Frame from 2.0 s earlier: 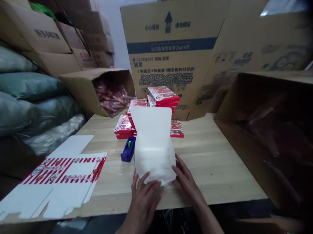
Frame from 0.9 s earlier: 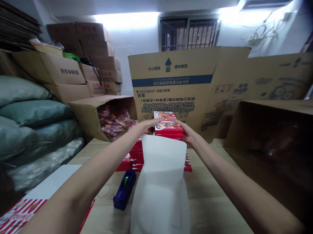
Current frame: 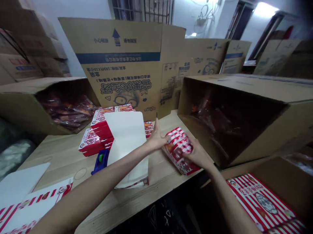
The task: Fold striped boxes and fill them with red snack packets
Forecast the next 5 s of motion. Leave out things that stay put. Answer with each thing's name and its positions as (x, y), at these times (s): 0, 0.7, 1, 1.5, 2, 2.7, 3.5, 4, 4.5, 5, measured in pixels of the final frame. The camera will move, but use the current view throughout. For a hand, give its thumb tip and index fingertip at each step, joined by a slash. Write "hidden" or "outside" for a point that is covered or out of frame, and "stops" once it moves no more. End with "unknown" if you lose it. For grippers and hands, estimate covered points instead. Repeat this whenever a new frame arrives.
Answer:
red-and-white striped box with lid: (129, 159) (129, 159) (129, 159) (129, 159) (132, 173) (132, 180) (132, 176) stops
stack of red snack packets: (180, 151) (180, 157) (181, 149) (153, 125) (131, 150) (129, 161) (123, 168) stops
stack of red snack packets: (102, 119) (102, 119) (102, 119) (102, 119) (102, 119) (102, 119) (102, 119) (104, 118) (78, 112) (108, 115)
left hand: (174, 140)/(165, 121) (171, 167)/(182, 144) (178, 158)/(179, 136) (155, 128)/(153, 123) (120, 162)/(124, 136) (125, 173)/(129, 149) (81, 116)/(81, 122) (104, 115)/(106, 119) (71, 114)/(79, 114) (98, 130)/(108, 119)
right hand: (182, 152)/(186, 132) (200, 156)/(201, 152) (221, 154)/(211, 146) (178, 163)/(173, 152) (146, 169)/(151, 148) (150, 179)/(151, 152) (154, 120)/(156, 117) (129, 117)/(131, 115) (136, 115)/(140, 112) (180, 122)/(173, 114)

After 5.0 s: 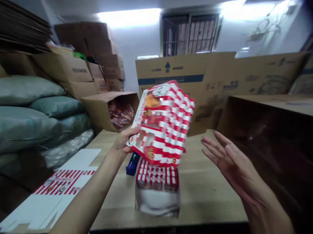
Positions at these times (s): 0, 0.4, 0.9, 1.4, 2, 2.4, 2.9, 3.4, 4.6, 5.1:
red-and-white striped box with lid: (157, 192) (157, 192) (157, 192) (159, 186) stops
stack of red snack packets: (157, 176) (157, 176) (157, 176) (157, 176) (157, 176) (157, 176) (157, 176) (157, 176) (167, 181) (162, 171)
stack of red snack packets: (162, 124) (228, 200) (216, 162) (162, 181) (158, 183) (158, 161) (230, 190) (218, 201) (155, 153) (158, 172)
left hand: (153, 133)/(157, 126) (229, 206)/(209, 177) (202, 176)/(197, 149) (149, 181)/(161, 170) (143, 181)/(159, 173) (148, 172)/(154, 156) (227, 208)/(216, 183) (218, 223)/(210, 211) (151, 163)/(150, 141) (154, 176)/(160, 157)
right hand: (226, 142)/(216, 132) (239, 198)/(226, 188) (230, 194)/(231, 184) (179, 197)/(181, 177) (180, 192)/(180, 175) (183, 196)/(194, 168) (260, 230)/(278, 209) (236, 221)/(248, 200) (172, 194)/(169, 169) unknown

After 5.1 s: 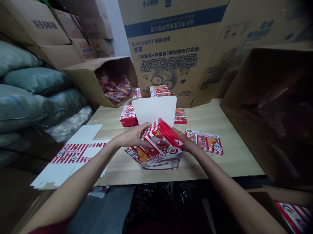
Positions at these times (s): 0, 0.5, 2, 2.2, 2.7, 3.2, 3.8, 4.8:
red-and-white striped box with lid: (157, 156) (157, 156) (157, 156) (157, 156) (157, 156) (157, 156) (153, 151) (155, 149)
stack of red snack packets: (161, 142) (157, 135) stops
stack of red snack packets: (156, 144) (155, 146) (154, 156) stops
single red snack packet: (205, 142) (205, 142) (191, 146) (194, 146) (215, 171) (210, 192) (148, 124) (158, 136)
left hand: (151, 147)/(158, 130) (154, 152)/(163, 138) (193, 167)/(200, 150) (200, 152)/(200, 138) (206, 173)/(200, 164) (202, 190)/(208, 187) (135, 129)/(135, 125) (153, 138)/(161, 139)

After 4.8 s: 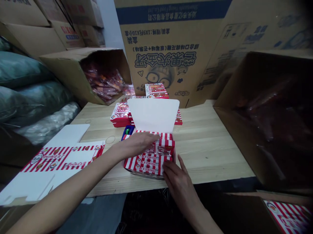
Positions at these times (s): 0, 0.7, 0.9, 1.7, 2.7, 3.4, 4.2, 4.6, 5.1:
red-and-white striped box with lid: (151, 156) (151, 160) (153, 157) (150, 156) (158, 163) (158, 165) (160, 160) stops
left hand: (149, 143)/(157, 144) (147, 141)/(148, 133) (148, 148)/(150, 138) (121, 138)/(125, 132) unknown
right hand: (169, 172)/(157, 170) (152, 139)/(148, 133) (151, 147)/(148, 137) (179, 150)/(174, 138) (139, 145)/(134, 139) (140, 149)/(134, 140) (176, 144)/(172, 135) (174, 148)/(170, 138) (167, 150)/(169, 139)

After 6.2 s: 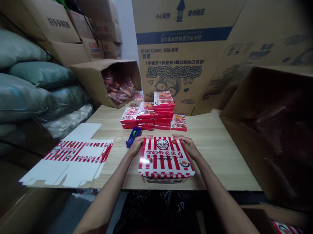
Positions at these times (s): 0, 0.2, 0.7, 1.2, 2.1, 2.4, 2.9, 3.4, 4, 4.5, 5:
red-and-white striped box with lid: (165, 158) (165, 160) (165, 162) (165, 162) (156, 171) (161, 169) (161, 166) (161, 172) (161, 171) (160, 163) (159, 167)
left hand: (147, 140)/(150, 140) (146, 139)/(150, 141) (157, 138)/(155, 141) (151, 137)/(151, 141) (138, 156)/(139, 152) (138, 159)/(137, 150) (143, 147)/(146, 136) (147, 159)/(150, 153) (144, 146)/(141, 154) (147, 146)/(146, 144) (144, 145)/(143, 143)
right hand: (179, 140)/(176, 142) (177, 140)/(178, 144) (165, 139)/(168, 140) (187, 156)/(189, 145) (177, 153)/(181, 147) (171, 142)/(171, 138) (178, 149)/(176, 134) (180, 156)/(177, 150) (176, 145)/(178, 153) (173, 143)/(173, 148) (171, 144)/(173, 142)

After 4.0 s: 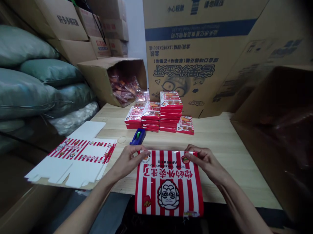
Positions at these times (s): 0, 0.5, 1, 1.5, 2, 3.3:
red-and-white striped box with lid: (168, 182) (167, 171) (165, 174) (165, 176) (165, 175) (162, 175)
left hand: (149, 151)/(146, 159) (152, 151)/(152, 148) (149, 148)/(147, 146) (149, 148)/(148, 149) (149, 146)/(148, 149) (174, 147)/(174, 151)
right hand: (186, 153)/(187, 163) (181, 150)/(181, 154) (179, 149)/(181, 147) (179, 147)/(180, 150) (178, 146)/(178, 150) (179, 145)/(176, 147)

